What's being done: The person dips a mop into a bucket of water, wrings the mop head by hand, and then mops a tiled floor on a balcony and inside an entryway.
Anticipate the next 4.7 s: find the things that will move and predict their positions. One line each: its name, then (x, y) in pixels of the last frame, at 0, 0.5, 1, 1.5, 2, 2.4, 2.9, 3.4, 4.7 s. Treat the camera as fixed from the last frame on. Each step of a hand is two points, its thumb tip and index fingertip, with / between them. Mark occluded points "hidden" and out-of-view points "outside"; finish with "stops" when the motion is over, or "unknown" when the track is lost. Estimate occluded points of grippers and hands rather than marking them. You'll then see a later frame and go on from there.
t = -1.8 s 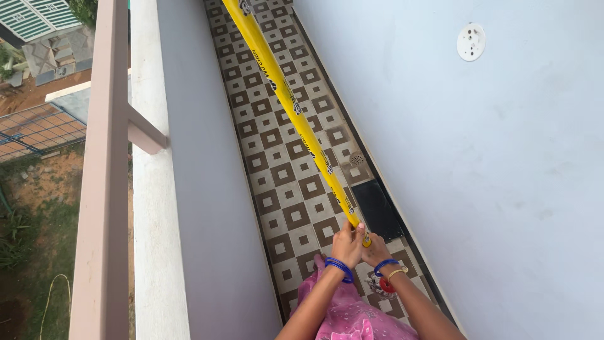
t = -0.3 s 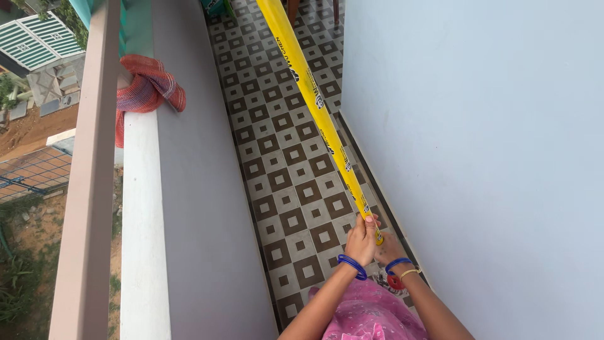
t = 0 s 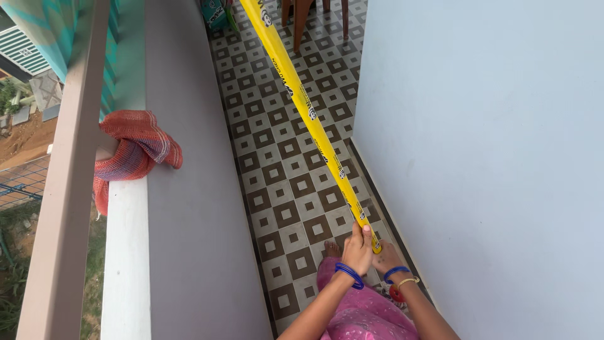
string mop with yellow handle: (345, 187) (310, 62) outside outside outside outside outside outside outside
left hand: (368, 225)/(366, 228) (313, 63)/(315, 70) outside outside outside outside outside outside outside
right hand: (366, 246)/(373, 251) (317, 115)/(325, 122) (307, 44)/(311, 49) outside/(319, 2) outside outside outside outside outside

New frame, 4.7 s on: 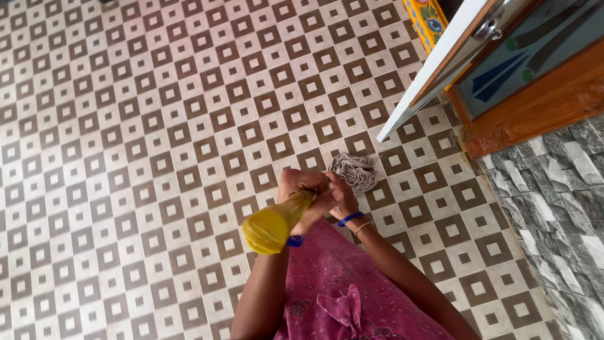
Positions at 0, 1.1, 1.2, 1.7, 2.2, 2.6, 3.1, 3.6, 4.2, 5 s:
string mop with yellow handle: (308, 195) outside outside outside outside outside outside outside outside outside
left hand: (336, 186)/(325, 203) outside outside outside outside outside outside outside outside outside
right hand: (317, 197)/(329, 171) outside outside outside outside outside outside outside outside outside

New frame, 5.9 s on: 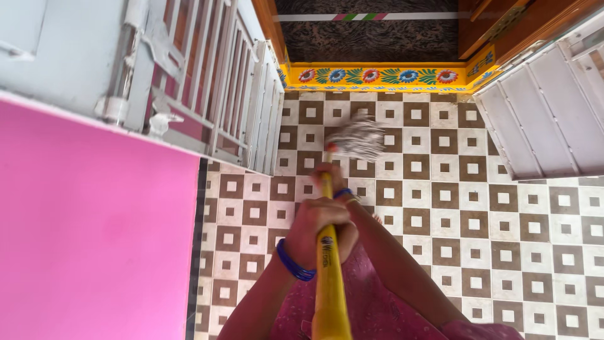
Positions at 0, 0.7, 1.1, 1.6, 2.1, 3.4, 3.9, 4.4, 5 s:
string mop with yellow handle: (327, 191) (433, 262) (501, 287) (409, 327) outside outside outside outside (130, 200)
left hand: (355, 236)/(339, 245) (499, 329)/(486, 339) (527, 320)/(519, 321) outside outside outside outside outside (95, 235)/(89, 240)
right hand: (316, 168)/(320, 177) (399, 231)/(402, 230) (482, 260)/(486, 266) (402, 270)/(406, 266) (254, 330)/(257, 329) (332, 328)/(331, 330) outside (165, 339)/(173, 335) (153, 184)/(147, 162)

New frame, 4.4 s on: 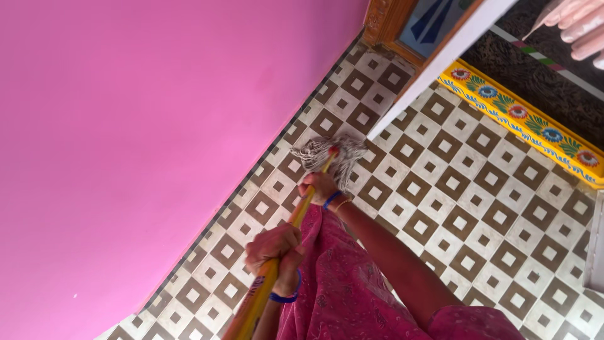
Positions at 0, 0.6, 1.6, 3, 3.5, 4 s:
string mop with yellow handle: (299, 212) (361, 48) (280, 45) (229, 115) (253, 86) (320, 45)
left hand: (299, 245)/(288, 259) (355, 48)/(350, 47) (270, 4)/(262, 8) (193, 94)/(185, 92) (241, 68)/(229, 75) (313, 40)/(307, 39)
right hand: (301, 188)/(307, 191) (354, 56)/(367, 32) (286, 60)/(292, 67) (245, 120)/(250, 128) (260, 92)/(269, 98) (325, 60)/(322, 36)

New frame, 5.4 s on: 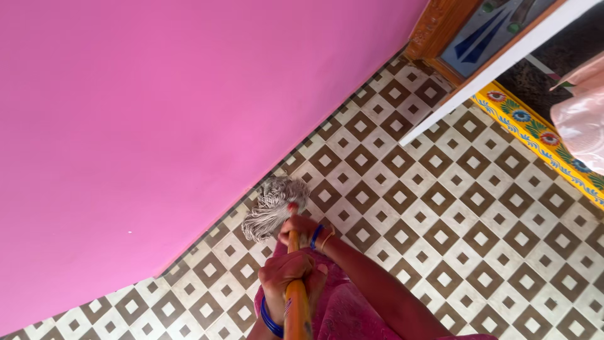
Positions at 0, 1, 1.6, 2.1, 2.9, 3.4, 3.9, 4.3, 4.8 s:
string mop with yellow handle: (293, 244) (313, 311) outside outside outside outside outside outside outside
left hand: (320, 265)/(308, 275) outside outside outside outside outside outside outside outside
right hand: (287, 243)/(293, 242) (316, 255)/(319, 253) outside outside outside outside outside outside outside

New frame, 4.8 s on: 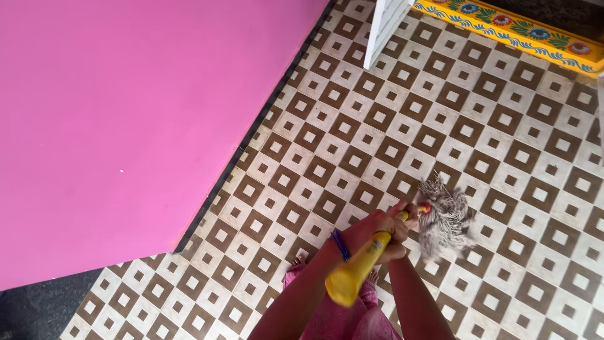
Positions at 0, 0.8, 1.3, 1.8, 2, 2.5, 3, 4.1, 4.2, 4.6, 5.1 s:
string mop with yellow handle: (401, 218) (310, 204) (411, 245) (501, 271) (483, 251) (496, 263) (566, 272) outside outside outside outside
left hand: (399, 252)/(386, 246) (317, 214)/(314, 221) (414, 245)/(416, 249) (517, 256)/(524, 269) (486, 234)/(493, 243) (545, 274)/(553, 274) outside outside outside outside outside
right hand: (389, 202)/(388, 204) (298, 189)/(306, 195) (409, 242)/(413, 237) (509, 293)/(511, 290) (491, 260)/(496, 255) (478, 239)/(483, 248) (523, 247)/(523, 254) outside outside outside outside

